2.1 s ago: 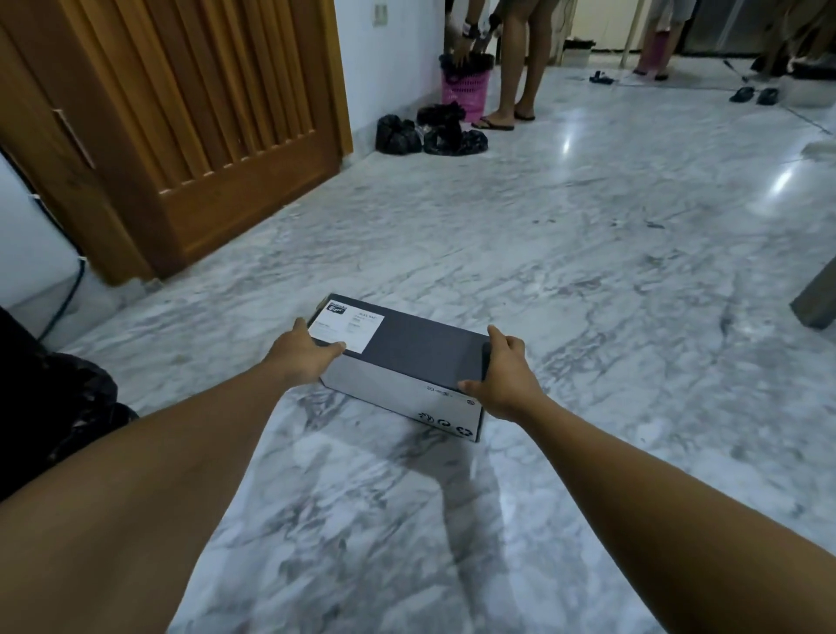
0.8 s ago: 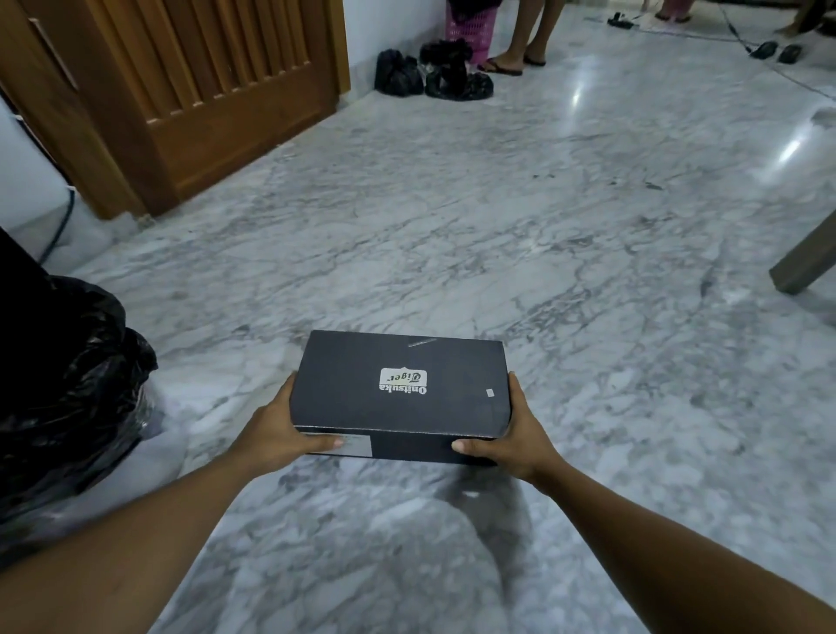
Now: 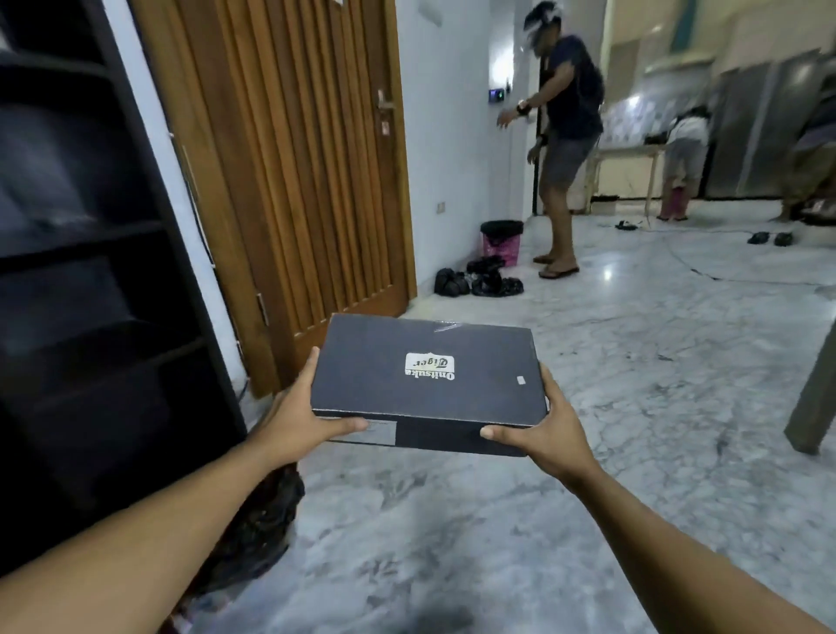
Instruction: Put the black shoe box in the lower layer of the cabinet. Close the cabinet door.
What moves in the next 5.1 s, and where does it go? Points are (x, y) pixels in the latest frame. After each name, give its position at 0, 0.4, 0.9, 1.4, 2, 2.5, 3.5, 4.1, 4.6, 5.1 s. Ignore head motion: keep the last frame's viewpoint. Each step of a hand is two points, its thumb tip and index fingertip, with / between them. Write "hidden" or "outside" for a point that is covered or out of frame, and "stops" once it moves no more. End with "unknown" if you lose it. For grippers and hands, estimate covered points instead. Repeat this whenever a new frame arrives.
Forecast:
black shoe box: (428, 380) outside hidden hidden hidden hidden hidden hidden hidden hidden
left hand: (370, 425)/(327, 338) (59, 166)/outside unknown
right hand: (484, 437)/(516, 363) (441, 233)/(602, 22) unknown

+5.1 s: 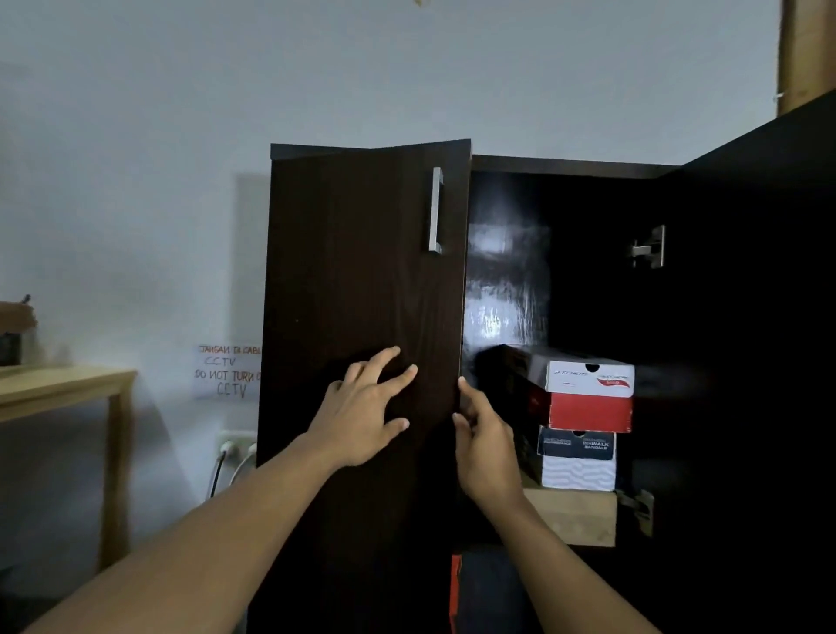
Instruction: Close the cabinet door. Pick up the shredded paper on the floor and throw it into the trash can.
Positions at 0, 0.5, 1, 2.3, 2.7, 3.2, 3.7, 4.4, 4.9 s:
dark wooden cabinet door: (363, 386) (358, 393) (379, 401) stops
dark wooden cabinet door: (751, 379) (751, 379) outside (565, 421) (546, 409) (545, 401) outside stops
left hand: (410, 417)/(415, 360) (402, 457)/(389, 399) (827, 484)/(777, 377) (521, 453)/(508, 343) (484, 439)/(478, 353) (465, 451)/(466, 380) outside/(465, 522) outside outside
right hand: (460, 415)/(459, 376) (464, 442)/(475, 391) outside (531, 499)/(561, 427) (520, 497)/(543, 416) (518, 499)/(537, 432) outside/(540, 552) outside outside

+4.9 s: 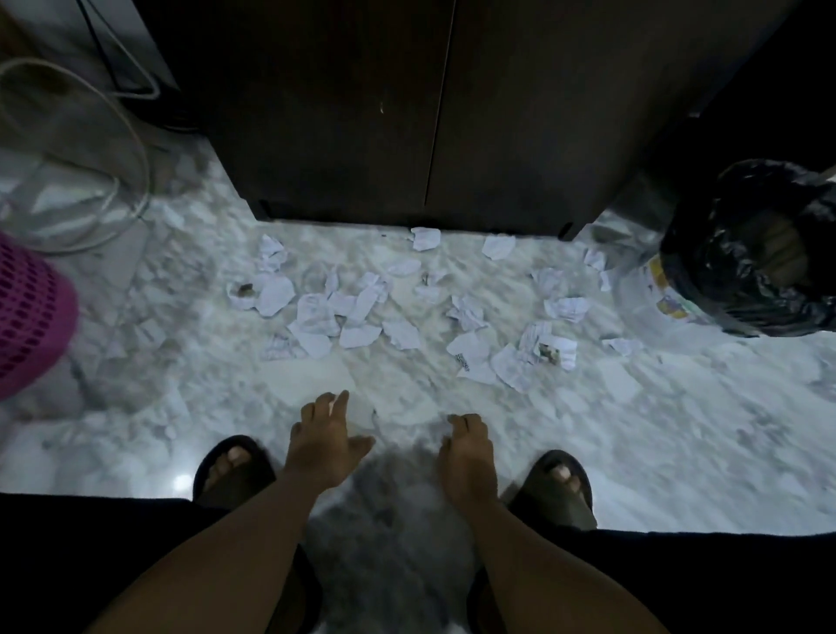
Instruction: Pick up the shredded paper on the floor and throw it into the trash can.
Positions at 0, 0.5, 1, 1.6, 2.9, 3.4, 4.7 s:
large bunch of torn white paper: (366, 314) (358, 299) (362, 294) (372, 294) (385, 288) (380, 295) (384, 300)
left hand: (372, 433)/(342, 389) (344, 351)/(283, 291) (356, 365)/(325, 288) (343, 311)/(323, 263) (371, 346)/(356, 271) (388, 335)/(382, 299) (390, 341)/(378, 309)
right hand: (447, 462)/(446, 434) (416, 350)/(457, 293) (391, 347)/(422, 285) (403, 288)/(412, 258) (413, 348)/(418, 262) (388, 341)/(384, 281) (393, 345)/(385, 293)

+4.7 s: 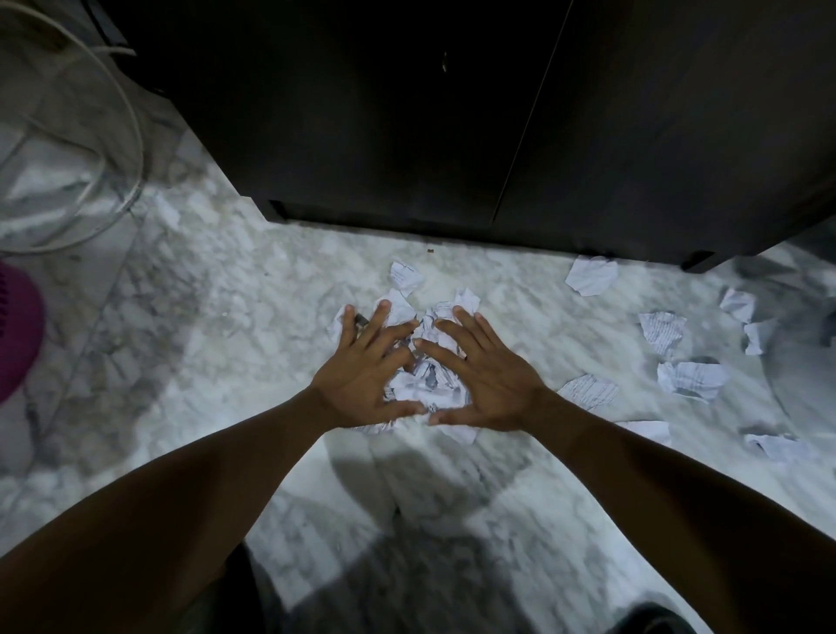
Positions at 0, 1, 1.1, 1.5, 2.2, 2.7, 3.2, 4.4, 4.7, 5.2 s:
large bunch of torn white paper: (418, 366) (422, 361) (423, 362) (423, 359) (421, 361) (421, 355) (422, 359) (423, 362) (424, 351) (426, 345)
left hand: (423, 405)/(411, 355) (417, 343)/(416, 343) (416, 343)/(414, 336) (416, 343)/(415, 286) (419, 365)/(416, 326) (425, 367)/(416, 338) (407, 356)/(410, 346) (407, 347)/(406, 335) (403, 334)/(404, 331) (393, 316)/(392, 314)
right hand: (427, 416)/(422, 335) (439, 346)/(429, 320) (442, 347)/(433, 313) (445, 347)/(438, 311) (426, 394)/(416, 331) (430, 369)/(434, 325) (436, 359)/(432, 337) (425, 361)/(431, 342) (453, 364)/(442, 334) (450, 335)/(450, 319)

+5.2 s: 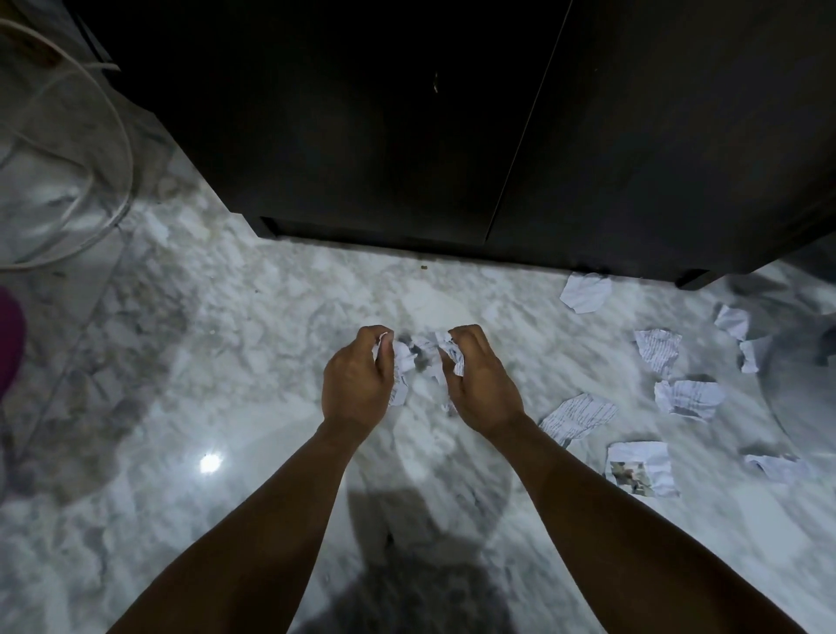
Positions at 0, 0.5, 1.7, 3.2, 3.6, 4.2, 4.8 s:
large bunch of torn white paper: (418, 362) (411, 368) (493, 318) outside outside hidden hidden
left hand: (384, 333)/(383, 331) (382, 334)/(382, 332) (419, 303)/(426, 298) outside outside unknown
right hand: (442, 352)/(442, 335) (437, 374)/(432, 371) (541, 291)/(546, 297) outside outside unknown

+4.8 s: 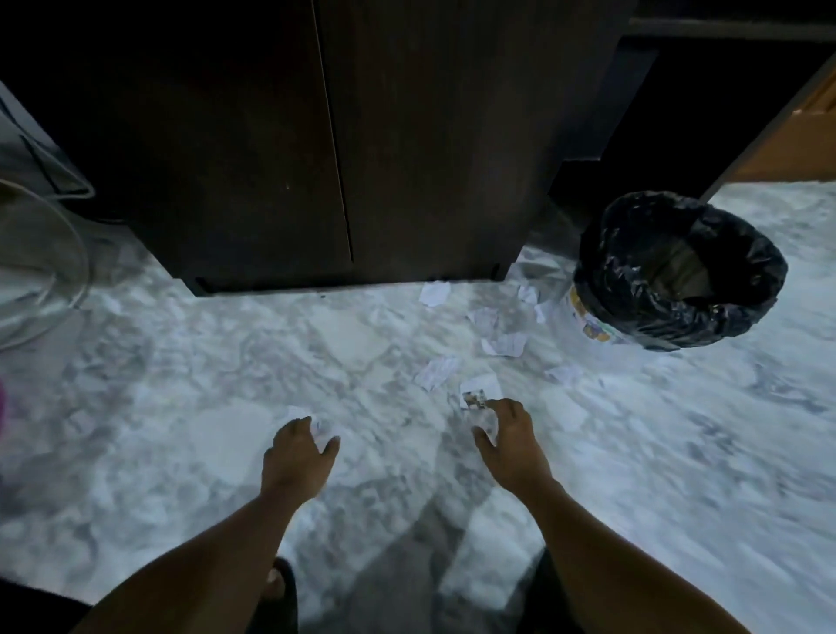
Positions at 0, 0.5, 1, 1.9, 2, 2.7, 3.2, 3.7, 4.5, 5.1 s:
small bunch of torn white paper: (490, 350) (490, 350) (487, 361) (467, 370) (464, 389) (459, 421) (456, 414) (460, 421) stops
left hand: (336, 435)/(307, 418) (455, 401)/(440, 362) (471, 362)/(452, 329) (477, 347)/(463, 334) (474, 365)/(457, 354) (467, 421)/(456, 368) (439, 410)/(454, 397) (457, 416)/(453, 390) (432, 401)/(446, 398) (459, 413)/(433, 417)
right hand: (476, 429)/(487, 407) (522, 377)/(556, 363) (563, 370)/(580, 367) (500, 343)/(514, 334) (498, 365)/(505, 356) (461, 436)/(493, 367) (481, 405)/(478, 375) (458, 446)/(469, 382) (478, 409)/(476, 389) (479, 401)/(480, 401)

